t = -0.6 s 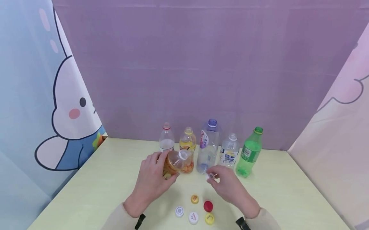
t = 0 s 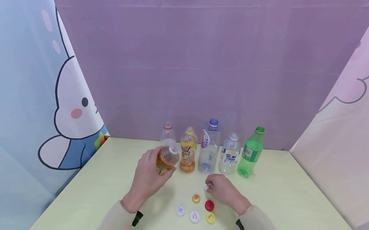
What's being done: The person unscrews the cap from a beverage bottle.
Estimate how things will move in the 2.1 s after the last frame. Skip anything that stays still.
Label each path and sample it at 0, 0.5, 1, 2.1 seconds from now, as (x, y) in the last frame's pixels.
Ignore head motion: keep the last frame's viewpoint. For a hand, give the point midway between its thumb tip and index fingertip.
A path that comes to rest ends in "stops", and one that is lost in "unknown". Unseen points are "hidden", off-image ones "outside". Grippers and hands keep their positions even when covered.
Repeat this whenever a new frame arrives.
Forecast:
clear bottle with amber tea label: (167, 160) (162, 157) (158, 155) (146, 154)
left hand: (168, 159) (162, 156) (159, 153) (145, 147)

